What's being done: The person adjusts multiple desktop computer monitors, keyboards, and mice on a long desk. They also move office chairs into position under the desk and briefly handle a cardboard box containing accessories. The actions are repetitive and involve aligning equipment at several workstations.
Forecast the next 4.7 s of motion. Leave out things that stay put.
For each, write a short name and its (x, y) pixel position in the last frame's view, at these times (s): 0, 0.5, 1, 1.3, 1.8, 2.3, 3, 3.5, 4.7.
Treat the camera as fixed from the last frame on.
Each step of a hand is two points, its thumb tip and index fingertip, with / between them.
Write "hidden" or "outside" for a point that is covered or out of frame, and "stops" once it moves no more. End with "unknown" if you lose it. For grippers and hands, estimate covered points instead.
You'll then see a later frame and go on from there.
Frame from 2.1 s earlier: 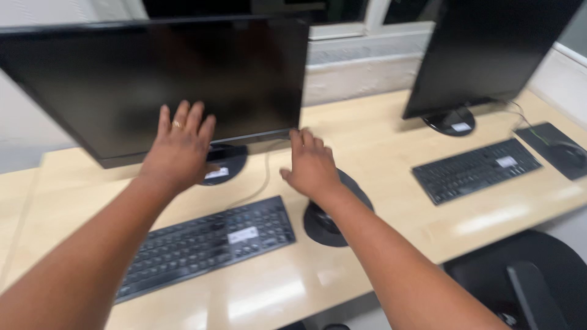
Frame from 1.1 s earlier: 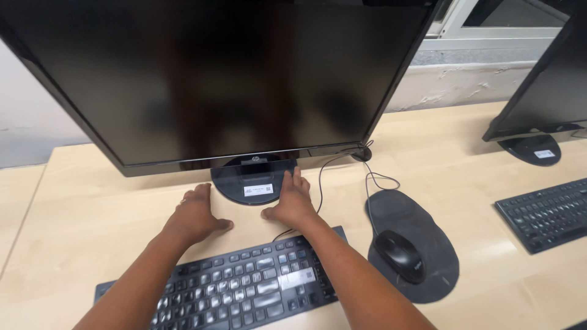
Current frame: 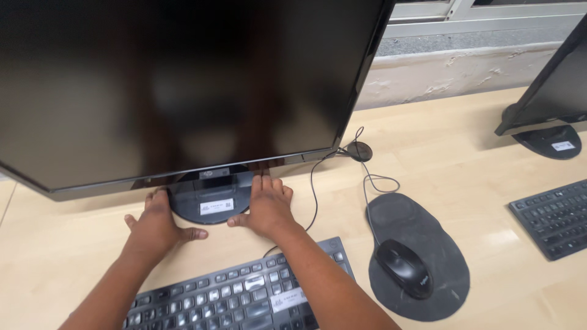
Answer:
black HP monitor with round base: (188, 92) (311, 68) stops
black keyboard: (234, 298) (235, 267) (258, 274) (266, 279) (273, 283) (332, 244) stops
left hand: (208, 238)/(165, 188) (238, 254)/(212, 219) outside/(226, 250) outside/(235, 255) outside/(243, 255) (276, 295)/(244, 237) (351, 285)/(310, 234) (342, 317)/(295, 261) outside
right hand: (228, 226)/(258, 179) (238, 263)/(262, 204) (298, 309)/(281, 230) (310, 312)/(288, 230) (315, 312)/(295, 232) (295, 305)/(302, 232) (371, 299)/(379, 212) (359, 327)/(363, 230) outside

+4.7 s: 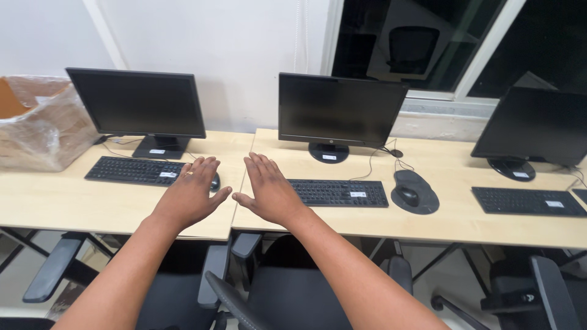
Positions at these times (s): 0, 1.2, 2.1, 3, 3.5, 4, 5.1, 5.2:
black keyboard: (138, 171) (138, 171) (138, 171) (138, 171) (138, 171) (141, 171) (128, 180) (126, 181)
left hand: (228, 189)/(214, 160) (94, 201)/(80, 167) (78, 188)/(71, 155) (89, 202)/(96, 164) (119, 204)/(133, 169) (121, 202)/(142, 165) (114, 211)/(140, 178) (113, 213)/(140, 180)
right hand: (234, 196)/(248, 157) (110, 203)/(128, 160) (107, 193)/(125, 149) (121, 200)/(137, 152) (158, 206)/(167, 167) (156, 205)/(161, 168) (148, 213)/(159, 176) (147, 215)/(159, 177)

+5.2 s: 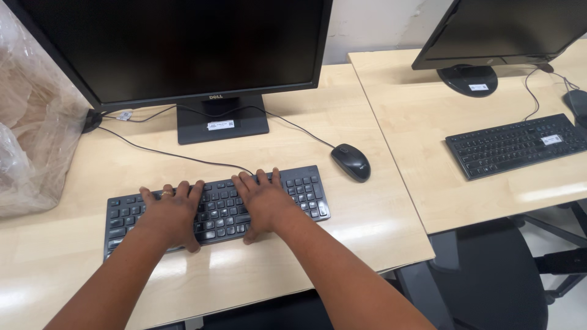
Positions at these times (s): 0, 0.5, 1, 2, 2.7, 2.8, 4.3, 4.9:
black wired mouse: (350, 161) (335, 172) (341, 178) (351, 171) stops
black Dell monitor: (190, 46) (190, 46) (190, 46) (190, 46) (181, 18) (179, 25) (202, 20) (202, 20)
left hand: (191, 257)/(200, 184) (288, 236)/(281, 166) (312, 244)/(311, 180) (205, 112)/(175, 37) (210, 177)/(185, 135) (208, 183)/(183, 138) (192, 179)/(156, 138) (173, 197)/(106, 134)
right hand: (252, 245)/(235, 175) (311, 189)/(311, 151) (329, 188)/(315, 165) (278, 85)/(298, 28) (249, 166)/(269, 127) (246, 172)/(268, 124) (229, 173)/(236, 123) (206, 172)/(219, 95)

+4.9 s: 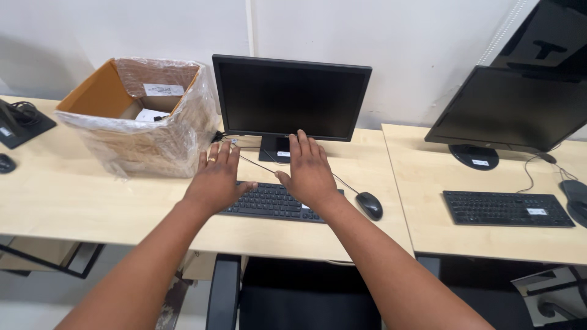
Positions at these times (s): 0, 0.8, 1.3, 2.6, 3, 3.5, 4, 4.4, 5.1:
plastic-wrapped cardboard box: (142, 117) (142, 117) (142, 117) (142, 117) (142, 117) (142, 117) (160, 114) (158, 126) (158, 124)
left hand: (256, 185)/(234, 145) (203, 184)/(174, 134) (110, 176)/(83, 119) (77, 135)/(61, 90) (97, 139)/(86, 98) (136, 141)/(127, 107) (150, 158)/(151, 134) (145, 162)/(149, 157) (156, 156)/(159, 156)
right hand: (277, 174)/(295, 136) (238, 182)/(257, 130) (149, 181)/(163, 125) (100, 133)/(108, 87) (115, 137)/(121, 94) (142, 137)/(149, 101) (162, 160)/(167, 132) (162, 164)/(170, 161) (179, 159)/(180, 156)

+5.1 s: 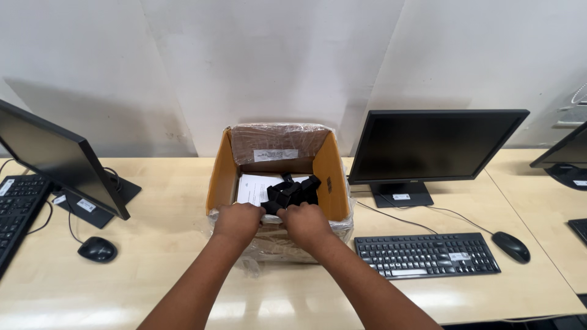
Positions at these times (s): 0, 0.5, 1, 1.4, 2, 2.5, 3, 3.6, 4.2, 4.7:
plastic-wrapped cardboard box: (279, 191) (274, 189) (259, 185) (263, 181) (267, 181) (223, 173) stops
left hand: (258, 222)/(258, 220) (249, 227)/(244, 223) (239, 222)/(239, 223) (237, 214)/(240, 213) (240, 209)/(245, 207) (256, 181)/(237, 169) (205, 170)/(182, 153) (87, 199)/(60, 183) outside outside
right hand: (288, 224)/(287, 220) (278, 231)/(276, 219) (278, 220)/(277, 218) (279, 214)/(280, 210) (281, 212)/(280, 205) (256, 195)/(271, 172) (207, 182)/(219, 151) (82, 215)/(101, 174) outside/(7, 194) outside/(22, 164)

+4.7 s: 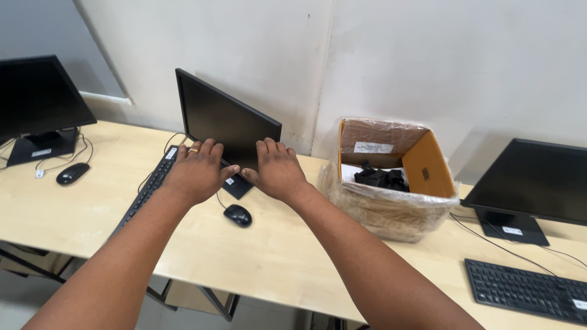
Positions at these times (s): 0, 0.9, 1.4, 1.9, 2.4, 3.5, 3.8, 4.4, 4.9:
black Dell monitor: (226, 124) (232, 135) (231, 123) (241, 122) (238, 119) (236, 113) stops
black wired mouse: (238, 215) (238, 215) (238, 215) (238, 215) (238, 215) (238, 215) (238, 215) (244, 229) (259, 225)
left hand: (236, 167)/(217, 145) (248, 140)/(247, 109) (231, 123)/(236, 94) (219, 114)/(231, 87) (222, 115)/(220, 89) (239, 148)/(241, 119) (238, 172)/(236, 143) (219, 226)/(225, 206) (240, 241)/(239, 217)
right hand: (246, 174)/(263, 142) (270, 144)/(274, 121) (292, 118)/(288, 113) (294, 110)/(291, 101) (292, 115)/(287, 97) (248, 142)/(256, 111) (236, 172)/(250, 140) (236, 231)/(240, 207) (255, 233)/(252, 214)

